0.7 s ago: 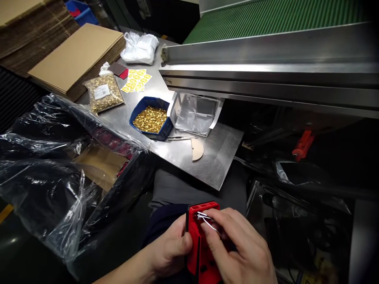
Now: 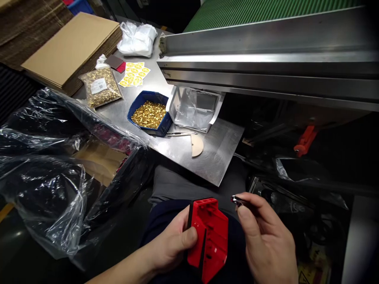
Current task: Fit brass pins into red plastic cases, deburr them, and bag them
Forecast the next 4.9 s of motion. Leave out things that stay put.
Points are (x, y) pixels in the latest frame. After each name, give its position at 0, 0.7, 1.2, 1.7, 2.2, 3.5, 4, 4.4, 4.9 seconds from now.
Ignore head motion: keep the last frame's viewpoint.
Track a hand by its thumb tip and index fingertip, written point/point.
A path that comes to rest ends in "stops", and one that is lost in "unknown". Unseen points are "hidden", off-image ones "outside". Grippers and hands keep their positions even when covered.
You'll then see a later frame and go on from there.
red plastic case with black trim: (207, 239) (204, 235) (180, 271) (171, 279) (170, 279) (175, 262) (177, 181) (180, 182) (163, 185)
small metal nippers: (242, 204) (217, 210) (229, 228) (214, 248) (212, 248) (224, 172) (209, 141) stops
left hand: (201, 231)/(215, 211) (218, 237)/(207, 213) (190, 249)/(211, 266) (179, 251)/(186, 283) (178, 250)/(175, 267) (171, 231)/(208, 249) (187, 184)/(175, 165) (170, 183)/(174, 165) (147, 178)/(173, 175)
right hand: (238, 209)/(235, 200) (218, 212)/(215, 206) (237, 240)/(229, 226) (227, 256)/(209, 244) (226, 255)/(209, 243) (223, 173)/(223, 170) (203, 163)/(200, 161) (191, 171)/(181, 172) (189, 146)/(194, 143)

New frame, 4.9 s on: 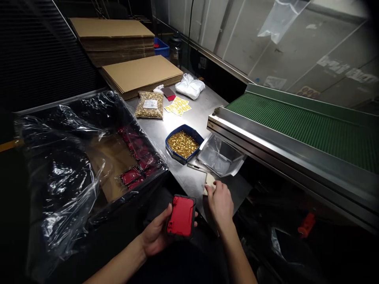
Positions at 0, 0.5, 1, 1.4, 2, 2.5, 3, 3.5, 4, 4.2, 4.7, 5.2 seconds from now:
red plastic case with black trim: (181, 216) (176, 208) (193, 222) (188, 225) (191, 230) (188, 234) (189, 236) (188, 238) (189, 241) (186, 240) (185, 237) (184, 233)
cream half-round felt pad: (209, 183) (206, 215) (214, 230) (215, 235) (191, 237) (189, 243) (188, 245) (186, 243) (188, 246) (192, 243) (188, 235) (184, 240)
left hand: (171, 204)/(190, 209) (169, 212)/(176, 194) (170, 219)/(195, 207) (176, 202)/(196, 204) (182, 206)/(197, 205) (183, 212)/(195, 209) (182, 215)/(195, 217) (183, 217)/(194, 218) (183, 219)/(195, 223) (181, 219)/(194, 222) (181, 219)/(196, 223) (180, 217)/(192, 215)
right hand: (209, 186)/(212, 185) (211, 205)/(205, 201) (222, 222)/(214, 215) (226, 228)/(217, 218) (196, 248)/(194, 236) (195, 253)/(191, 237) (192, 255)/(189, 241) (192, 252)/(187, 240) (192, 250)/(188, 241) (195, 249)/(191, 240) (194, 248)/(190, 241) (190, 251)/(186, 236)

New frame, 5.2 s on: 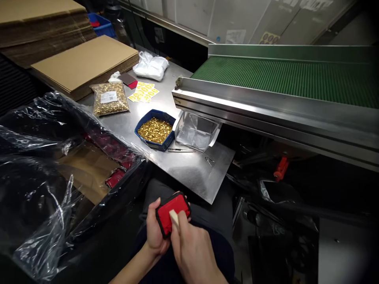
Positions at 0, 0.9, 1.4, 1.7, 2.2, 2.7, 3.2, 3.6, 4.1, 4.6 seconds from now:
red plastic case with black trim: (173, 214) (171, 211) (172, 213) (172, 212) (173, 214) (157, 209) (157, 213) (190, 205) (227, 197) (213, 200)
cream half-round felt pad: (175, 219) (188, 225) (178, 219) (182, 211) (180, 218) (224, 195) (188, 175) stops
orange air blow gun: (281, 168) (281, 168) (281, 168) (281, 168) (281, 168) (281, 168) (281, 168) (281, 168) (293, 177) (300, 184)
left hand: (164, 202)/(179, 196) (156, 196)/(175, 187) (161, 196)/(176, 189) (162, 196)/(177, 191) (163, 198)/(178, 194) (148, 191)/(170, 190) (152, 209)/(167, 190) (190, 211)/(198, 199) (234, 205)/(233, 195) (217, 205)/(221, 198)
right hand: (178, 227)/(174, 216) (184, 226)/(185, 217) (180, 223)/(176, 218) (181, 221)/(175, 214) (178, 223)/(172, 217) (220, 190)/(226, 191) (210, 184)/(209, 185) (279, 157)/(277, 163) (287, 162)/(287, 173) (307, 175)/(288, 173)

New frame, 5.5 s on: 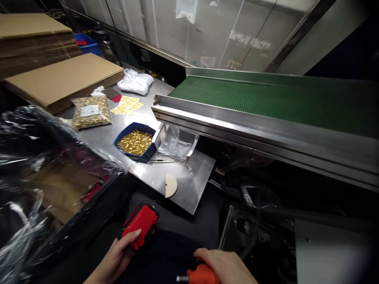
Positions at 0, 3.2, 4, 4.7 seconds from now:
red plastic case with black trim: (140, 226) hidden (121, 237) (142, 217)
orange air blow gun: (201, 275) (227, 205) (169, 228) (215, 246)
right hand: outside/(199, 269) (224, 208)/(227, 197) (175, 236)/(171, 217) (213, 249)/(208, 227)

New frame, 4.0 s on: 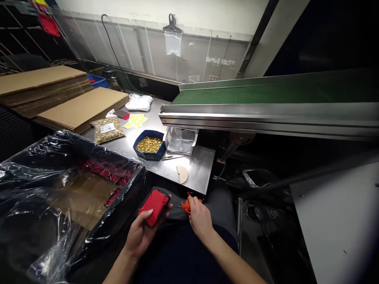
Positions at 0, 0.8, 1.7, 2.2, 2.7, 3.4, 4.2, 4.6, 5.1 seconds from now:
red plastic case with black trim: (154, 207) (167, 192) (180, 190) (187, 189) (183, 195) (179, 202) (190, 164) (171, 166) (171, 163)
orange air blow gun: (188, 205) (228, 209) (222, 164) stops
left hand: (153, 208)/(159, 195) (168, 196)/(166, 186) unknown
right hand: (194, 211)/(187, 197) (227, 211)/(220, 197) (223, 164)/(225, 161) (223, 164)/(219, 166) (232, 171)/(228, 173) (179, 197)/(180, 196) (176, 143)/(179, 142) (174, 139)/(178, 141) (174, 137)/(174, 142)

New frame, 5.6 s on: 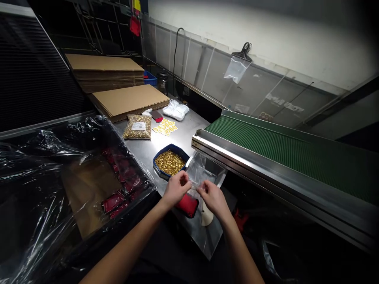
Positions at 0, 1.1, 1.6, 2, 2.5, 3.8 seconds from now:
red plastic case with black trim: (188, 204) (179, 266) (179, 256) (174, 251) (175, 244) (167, 240)
small clear plastic bag: (197, 178) (180, 233) (176, 233) (170, 230) (172, 234) (165, 230)
left hand: (191, 182)/(189, 183) (175, 232)/(168, 237) (171, 237)/(167, 244) (165, 245)/(166, 248) (167, 256)/(167, 263) (164, 242)/(157, 258)
right hand: (199, 190)/(203, 193) outside/(178, 252) (188, 259)/(184, 238) (177, 252)/(179, 243) unknown

